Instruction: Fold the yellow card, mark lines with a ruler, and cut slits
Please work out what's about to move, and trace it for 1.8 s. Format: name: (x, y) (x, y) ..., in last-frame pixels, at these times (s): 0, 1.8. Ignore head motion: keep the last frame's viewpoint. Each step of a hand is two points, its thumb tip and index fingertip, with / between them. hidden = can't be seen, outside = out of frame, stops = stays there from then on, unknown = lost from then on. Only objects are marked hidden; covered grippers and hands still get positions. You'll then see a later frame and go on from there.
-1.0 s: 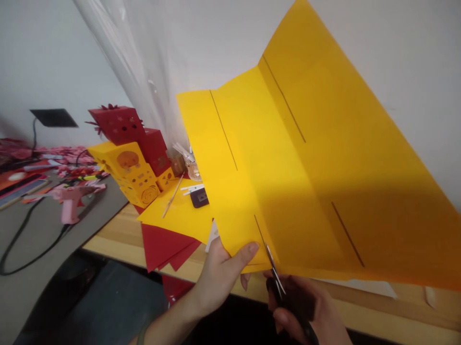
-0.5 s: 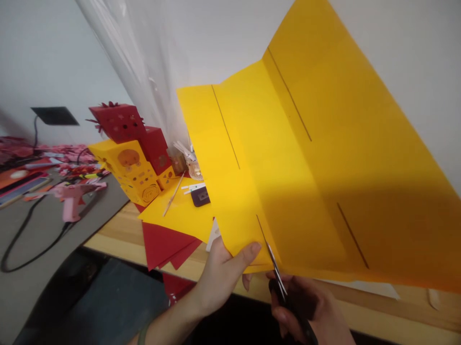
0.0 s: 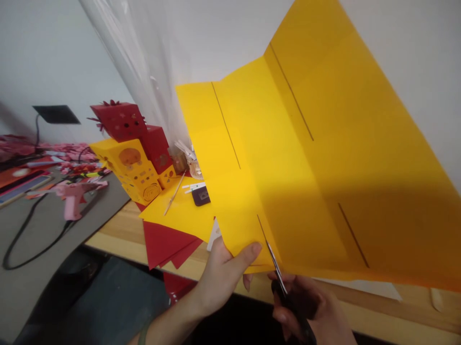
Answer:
left hand: (261, 242)/(264, 247) (266, 255)/(264, 269)

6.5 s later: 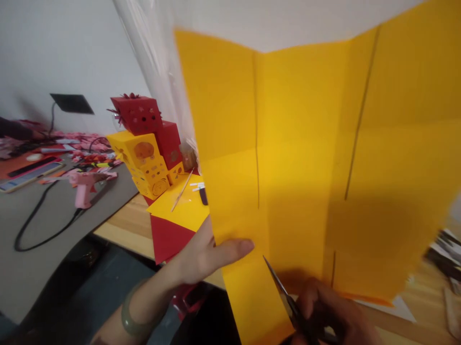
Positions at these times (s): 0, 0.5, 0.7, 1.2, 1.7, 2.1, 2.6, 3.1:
large creased yellow card with marked lines: (303, 182) (241, 181) (232, 182) (227, 186) (224, 189) stops
left hand: (252, 238)/(257, 225) (256, 225)/(258, 228) (261, 227)/(263, 230) (262, 237)/(256, 227) stops

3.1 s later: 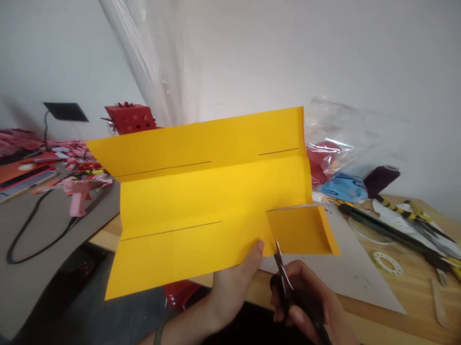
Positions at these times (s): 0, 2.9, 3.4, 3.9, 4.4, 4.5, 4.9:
large creased yellow card with marked lines: (218, 194) (221, 203) (224, 206) (224, 208) (225, 210) stops
left hand: (255, 238)/(252, 231) (262, 255)/(251, 237) (262, 254)/(257, 240) unknown
right hand: (287, 308)/(278, 293) (276, 293)/(280, 282) (276, 287)/(279, 275) (276, 283)/(293, 275) (280, 284)/(298, 280) stops

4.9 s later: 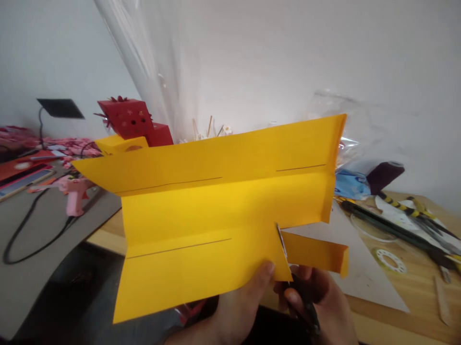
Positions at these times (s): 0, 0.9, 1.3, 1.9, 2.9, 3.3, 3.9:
large creased yellow card with marked lines: (227, 211) (231, 212) (231, 213) (231, 204) (238, 191) (240, 195) (239, 205)
black-handled scissors: (295, 283) (298, 284) (298, 283) (297, 283) (307, 243) (322, 252) (300, 286)
small yellow card offcut: hidden hidden hidden (314, 253) (282, 236) (290, 248) (266, 268)
left hand: (269, 258)/(276, 259) (276, 260)/(288, 266) (276, 260)/(283, 261) (269, 249)/(270, 252) (253, 234)/(246, 242) (254, 237)/(252, 239) (225, 232)/(227, 218)
right hand: (284, 287)/(299, 281) (287, 288)/(303, 288) (286, 286)/(303, 289) (279, 279)/(299, 289) (283, 232)/(292, 224) (295, 238)/(301, 232) (273, 256)/(278, 250)

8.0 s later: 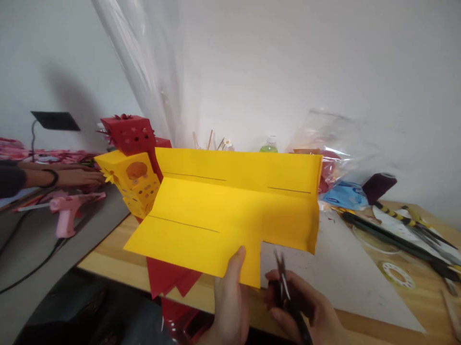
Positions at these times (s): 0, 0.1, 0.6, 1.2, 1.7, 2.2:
large creased yellow card with marked lines: (232, 211) (232, 211) (230, 220) (226, 218) (219, 212) (222, 209)
black-handled scissors: (286, 292) (299, 282) (298, 259) (296, 260) outside (395, 146)
left hand: (241, 243)/(240, 237) (243, 243)/(241, 235) (254, 253)/(236, 240) (252, 252)/(246, 237) (240, 245)/(237, 230) (236, 239)/(234, 229)
right hand: (267, 295)/(269, 278) (275, 277)/(279, 264) (272, 245)/(275, 240) (271, 248)/(276, 252) (413, 163)/outside (367, 139)/(375, 135)

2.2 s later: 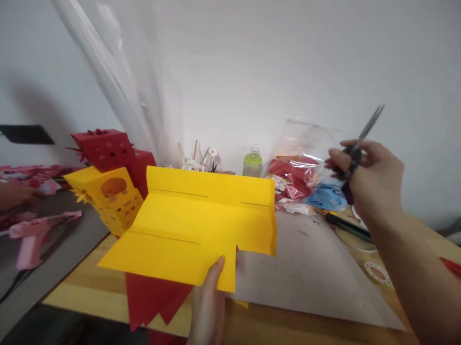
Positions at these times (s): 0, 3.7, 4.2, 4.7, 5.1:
large creased yellow card with marked lines: (205, 222) hidden (231, 234) (224, 219) (225, 221)
black-handled scissors: (354, 155) (311, 285) (368, 280) (329, 287) (315, 300)
right hand: (331, 149)/(338, 145) (298, 277)/(288, 264) (341, 268)/(329, 249) (302, 267)/(305, 257) (286, 273)/(294, 288)

